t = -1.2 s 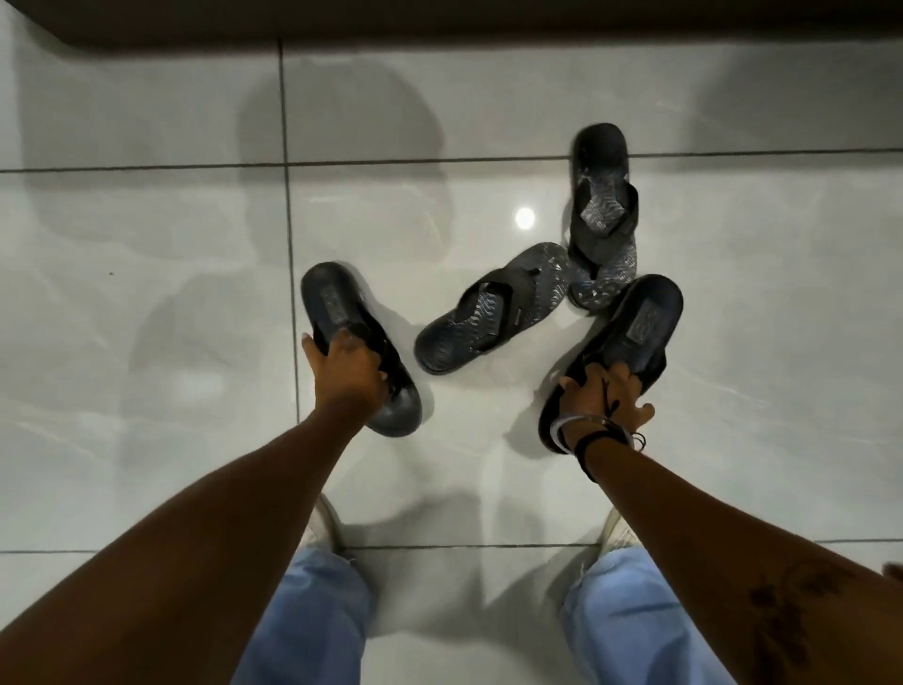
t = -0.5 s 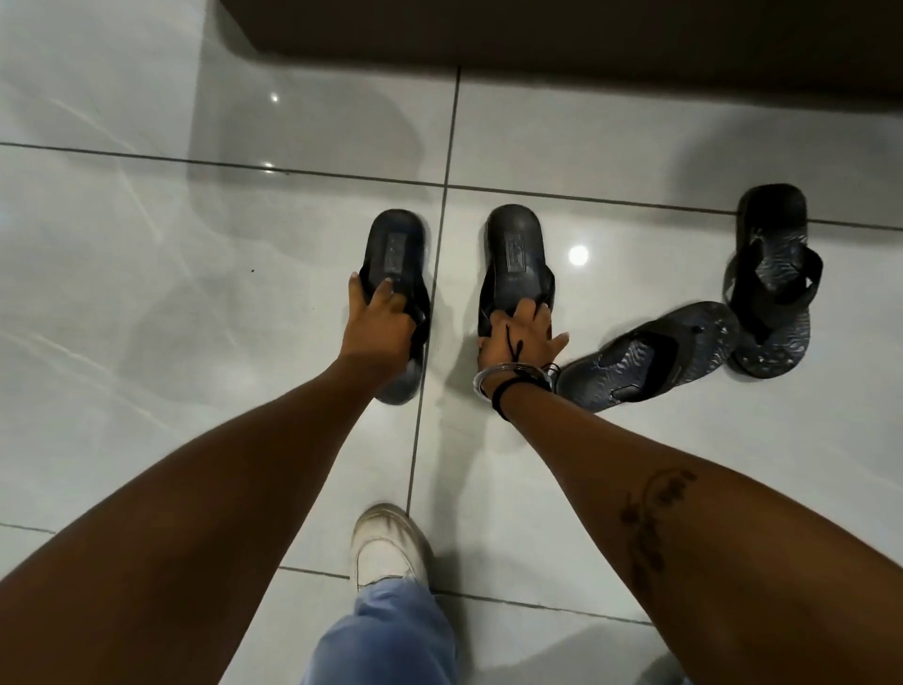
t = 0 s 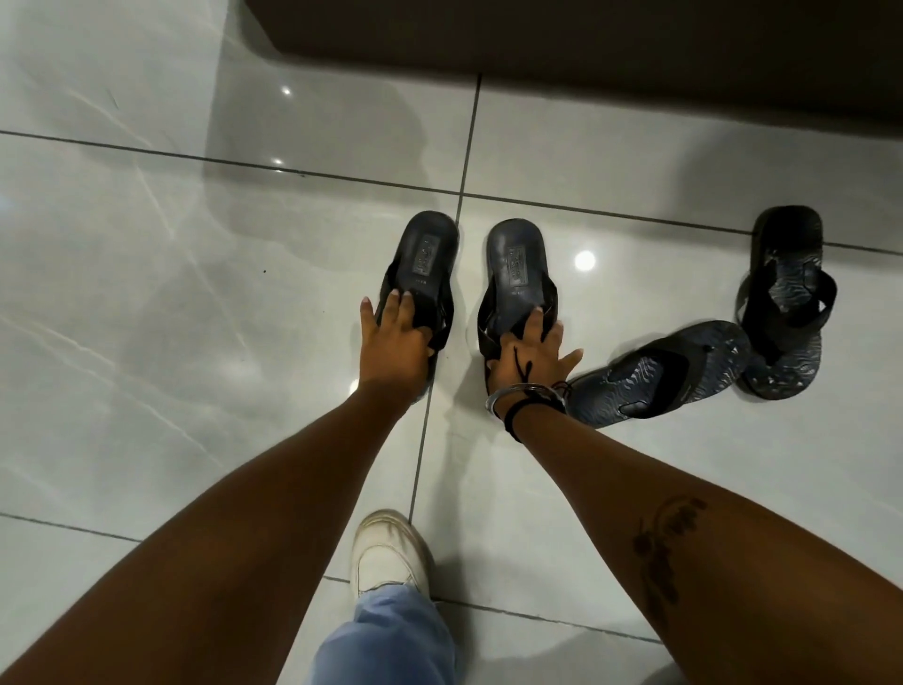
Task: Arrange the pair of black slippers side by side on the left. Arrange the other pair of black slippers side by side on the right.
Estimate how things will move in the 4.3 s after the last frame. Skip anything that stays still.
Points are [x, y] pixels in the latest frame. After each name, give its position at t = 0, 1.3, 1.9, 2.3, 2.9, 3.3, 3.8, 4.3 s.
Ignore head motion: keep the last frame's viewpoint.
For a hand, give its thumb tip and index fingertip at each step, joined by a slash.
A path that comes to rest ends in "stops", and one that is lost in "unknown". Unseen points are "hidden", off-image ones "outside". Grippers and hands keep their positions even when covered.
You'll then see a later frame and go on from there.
black flip-flop with label: [518, 311] [497, 293] [493, 302] [493, 308] [493, 308] [493, 308] [493, 308] [498, 301]
black patterned flip-flop: [660, 373] [660, 373] [660, 373] [660, 373] [651, 361] [793, 359] [838, 373] [843, 370]
black patterned flip-flop: [785, 302] [785, 302] [785, 302] [785, 302] [781, 298] [893, 371] [889, 369] [893, 383]
left hand: [430, 347]/[423, 337] [431, 326]/[431, 316] [438, 319]/[431, 306] [658, 348]/[629, 346] [723, 359]/[681, 361] [825, 398]/[811, 375] [880, 416]/[861, 405] [560, 306]/[545, 301]
right hand: [499, 357]/[506, 339] [478, 326]/[501, 299] [478, 329]/[493, 292] [725, 319]/[736, 297] [801, 337]/[797, 322] outside outside [679, 391]/[690, 341]

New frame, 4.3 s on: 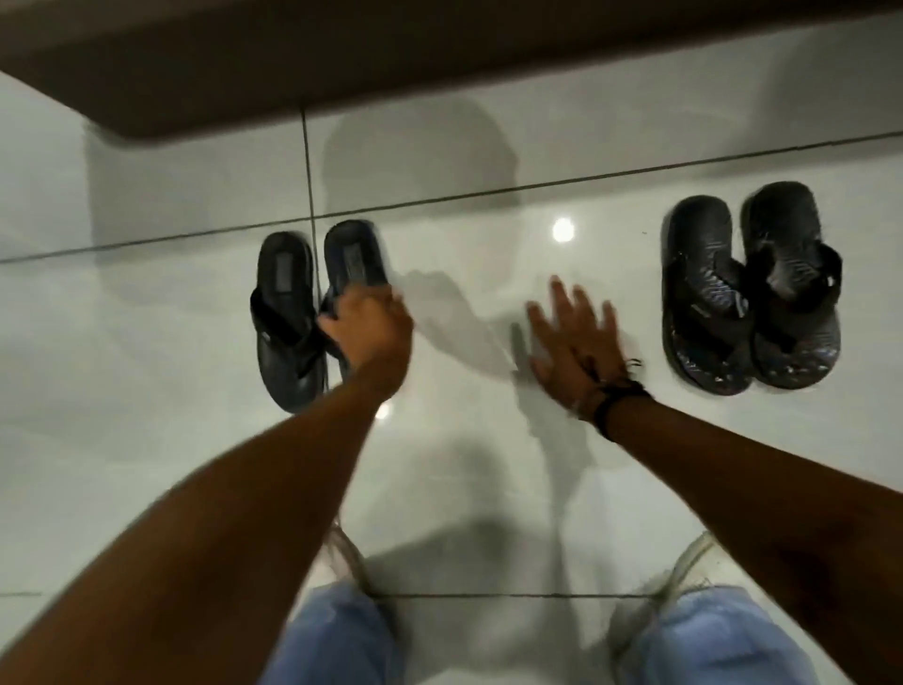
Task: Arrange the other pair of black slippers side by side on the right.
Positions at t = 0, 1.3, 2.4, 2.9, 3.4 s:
black flip-flop with label: [288, 322] [277, 312] [311, 318] stops
black patterned flip-flop: [792, 284] [792, 284] [782, 277] [767, 268] [791, 252]
left hand: [396, 300]/[390, 299] [322, 307]/[311, 306] [615, 275]/[566, 229] [648, 315]/[600, 270] [646, 313]/[600, 268]
right hand: [533, 352]/[535, 301] [447, 374]/[448, 302] [724, 279]/[759, 260] [756, 285]/[762, 288] [762, 246]/[773, 258]

